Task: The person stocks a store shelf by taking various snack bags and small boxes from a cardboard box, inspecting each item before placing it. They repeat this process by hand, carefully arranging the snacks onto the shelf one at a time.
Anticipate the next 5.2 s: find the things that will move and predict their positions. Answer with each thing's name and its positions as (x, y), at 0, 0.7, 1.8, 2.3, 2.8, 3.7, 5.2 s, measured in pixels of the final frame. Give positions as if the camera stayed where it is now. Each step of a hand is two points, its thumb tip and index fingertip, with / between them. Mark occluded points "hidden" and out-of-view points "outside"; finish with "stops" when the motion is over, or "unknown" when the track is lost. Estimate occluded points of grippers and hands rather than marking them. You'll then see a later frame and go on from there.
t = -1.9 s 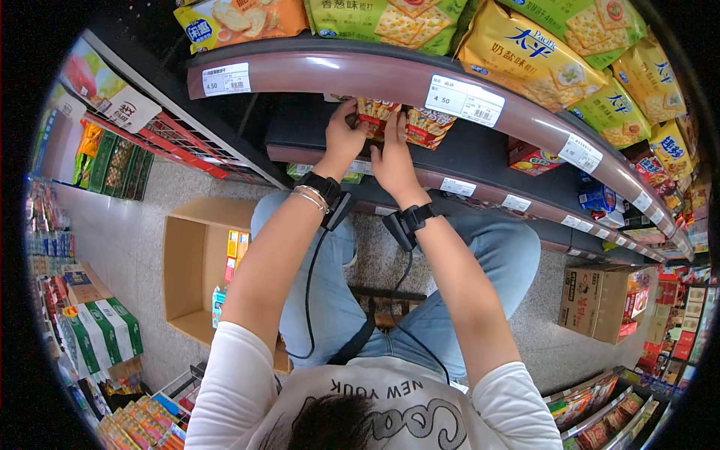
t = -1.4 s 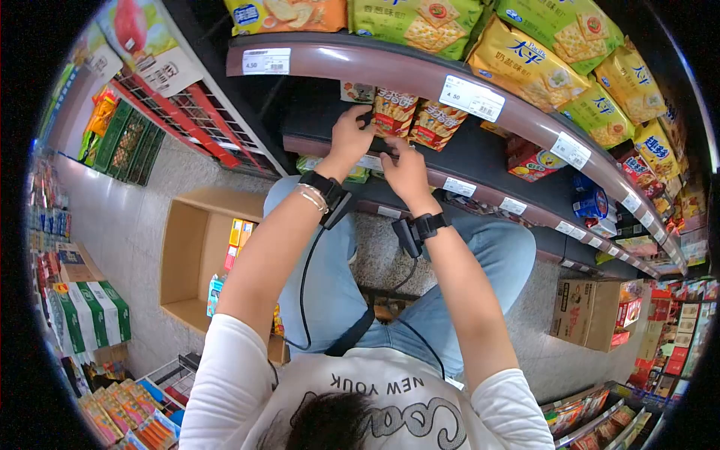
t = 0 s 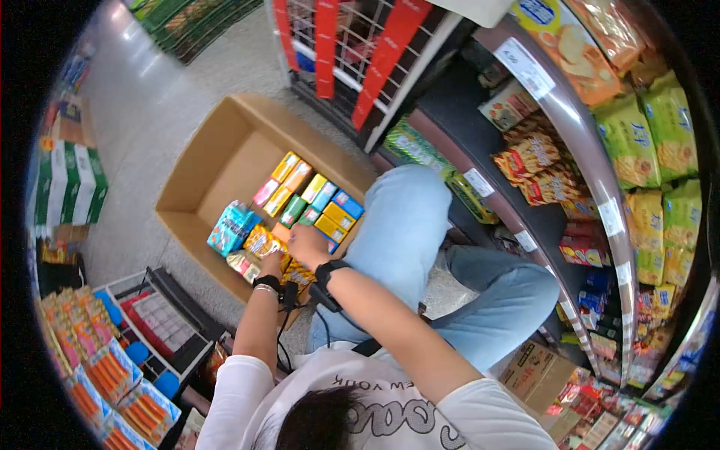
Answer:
yellow striped finger biscuit bags: (264, 242) (265, 238) (257, 226) (358, 223) (522, 260) (530, 251) (551, 204)
left hand: (280, 256)/(280, 251) (280, 254)/(283, 249) (254, 243)/(260, 239) (344, 257)/(329, 218) (515, 289)/(509, 254) (523, 266)/(524, 222) (545, 201)/(539, 190)
right hand: (290, 240)/(293, 237) (291, 243)/(294, 240) (278, 225)/(291, 217) (383, 243)/(383, 216) (517, 286)/(536, 266) (518, 283)/(536, 257) (544, 213)/(556, 209)

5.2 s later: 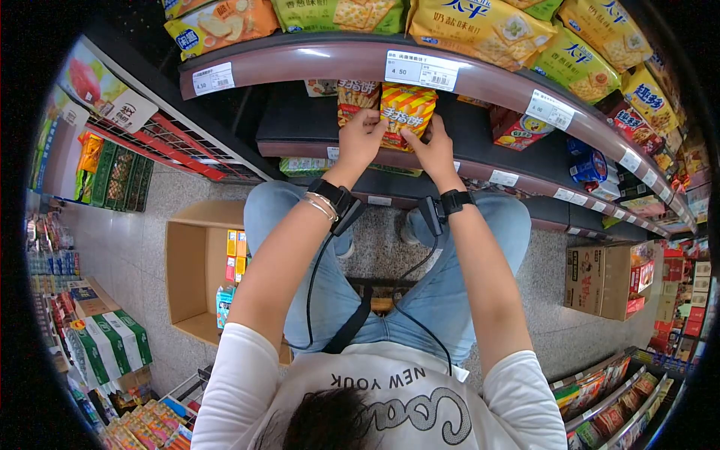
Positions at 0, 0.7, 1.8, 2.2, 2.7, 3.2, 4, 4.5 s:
left hand: (387, 121)/(378, 117) (377, 115)/(370, 112) (399, 89)/(393, 79) (409, 92)/(403, 76) (397, 80)/(394, 75) (395, 77)/(391, 70) (391, 76)/(386, 68) (283, 145)/(270, 124)
right hand: (404, 131)/(424, 115) (398, 124)/(416, 107) (416, 115)/(431, 89) (424, 96)/(433, 79) unknown

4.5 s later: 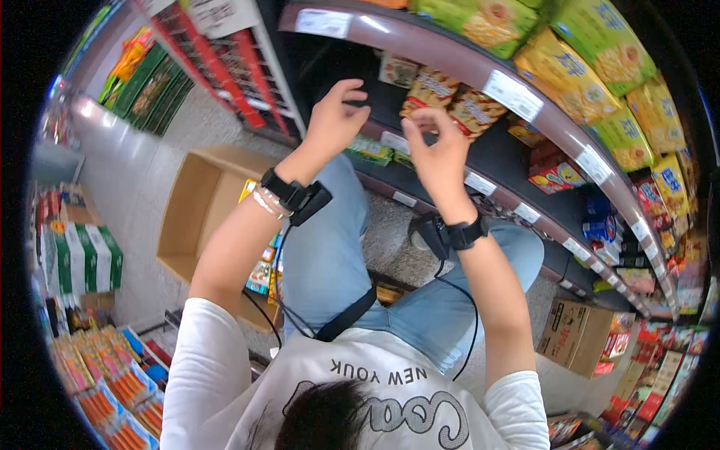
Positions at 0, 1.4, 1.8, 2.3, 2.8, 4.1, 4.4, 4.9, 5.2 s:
cream koala biscuit bag: hidden (249, 268) (256, 268) (247, 265) (212, 245) (401, 177) (377, 178) (391, 150) (379, 116)
left hand: (365, 111)/(359, 86) (262, 262)/(250, 277) (271, 268)/(259, 275) (252, 266)/(253, 269) (208, 256)/(217, 249) (412, 200)/(399, 167) (357, 158)/(390, 161) (381, 165)/(373, 139) (356, 118)/(353, 109)
right hand: (409, 122)/(415, 119) (246, 244)/(249, 241) (248, 247)/(251, 244) (250, 248)/(254, 245) (212, 236)/(218, 237) (422, 216)/(430, 185) (423, 216)/(418, 195) (386, 190)/(410, 152) (376, 144)/(390, 117)

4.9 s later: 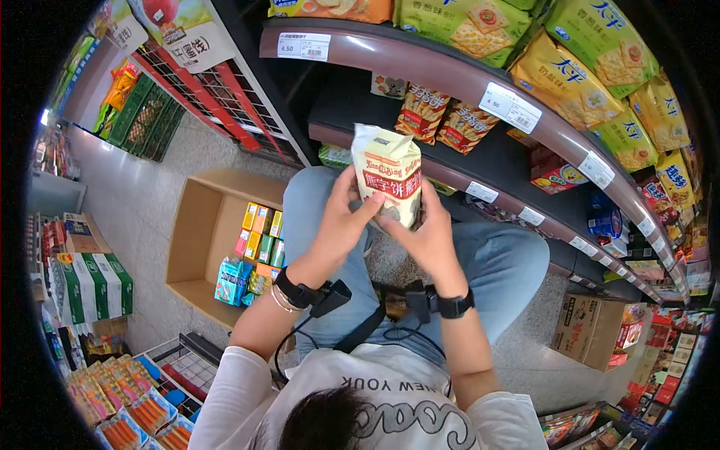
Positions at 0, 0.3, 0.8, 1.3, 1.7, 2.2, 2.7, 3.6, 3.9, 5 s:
cream koala biscuit bag: (387, 175) (372, 139) (365, 101) (374, 99) (386, 99) (384, 93) stops
yellow striped finger biscuit bag: (290, 303) (290, 303) (290, 303) (290, 303) (290, 303) (290, 303) (290, 303) (293, 301) (290, 300) (247, 293)
left hand: (377, 193)/(367, 165) (348, 145)/(344, 134) (349, 95)/(342, 97) (359, 83)/(357, 83) (373, 80)/(369, 78) (351, 91)/(348, 86) (256, 223)/(260, 217) (296, 304)/(286, 288) (289, 304)/(283, 287) (250, 307)/(246, 294)
right hand: (384, 220)/(406, 176) (371, 169)/(383, 138) (371, 113)/(385, 104) (381, 122)/(397, 101) (375, 134)/(386, 114) (370, 131)/(372, 120) (230, 233)/(231, 227) (262, 279)/(265, 275) (261, 278)/(264, 275) (248, 276)/(253, 270)

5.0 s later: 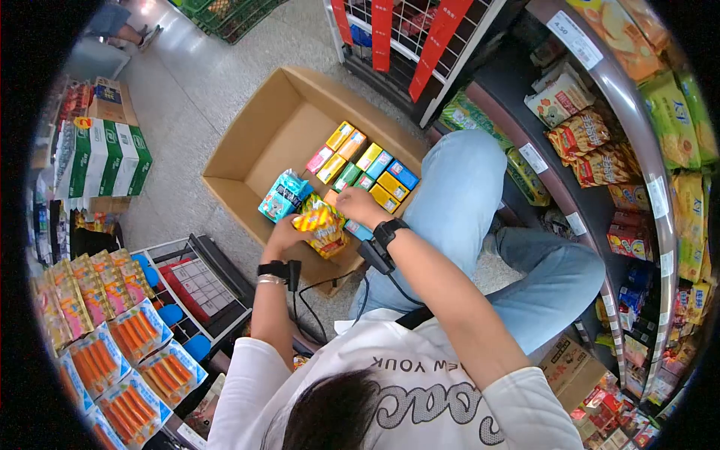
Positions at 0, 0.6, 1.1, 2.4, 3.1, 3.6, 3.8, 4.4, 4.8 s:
yellow striped finger biscuit bag: (316, 222) (570, 245) (622, 265) (685, 241) hidden hidden hidden hidden hidden
left hand: (312, 238)/(308, 221) (411, 155)/(397, 125) (545, 257)/(537, 221) (632, 184)/(631, 154) (620, 156)/(620, 135) (592, 124)/(596, 112) (587, 123)/(592, 112) (581, 116)/(588, 106) (580, 118)/(582, 88)
right hand: (333, 205)/(338, 200) (451, 200)/(451, 158) (569, 251)/(568, 228) (624, 193)/(640, 176) (618, 162)/(627, 154) (621, 148)/(623, 141) (613, 141)/(615, 135) (611, 142)/(613, 136) (605, 154)/(614, 144)

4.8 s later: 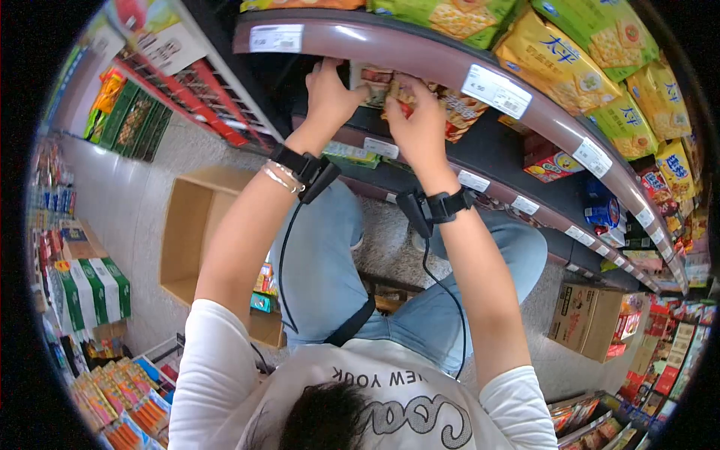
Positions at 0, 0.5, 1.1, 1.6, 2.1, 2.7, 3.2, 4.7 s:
teal koala biscuit bags: (222, 278) (222, 278) (222, 278) (221, 270) (221, 270) (209, 266) (222, 245) (350, 134)
left hand: (364, 87)/(346, 59) (239, 234)/(236, 223) (247, 279)/(246, 284) (223, 279)/(204, 277) (234, 277)/(217, 276) (199, 274)/(207, 273) (203, 256)/(209, 246) (338, 145)/(334, 133)
right hand: (389, 103)/(399, 83) (210, 253)/(207, 238) (237, 262)/(240, 257) (241, 264)/(244, 259) (243, 265)/(246, 259) (212, 283)/(216, 257) (230, 271)/(232, 242) (353, 175)/(372, 140)

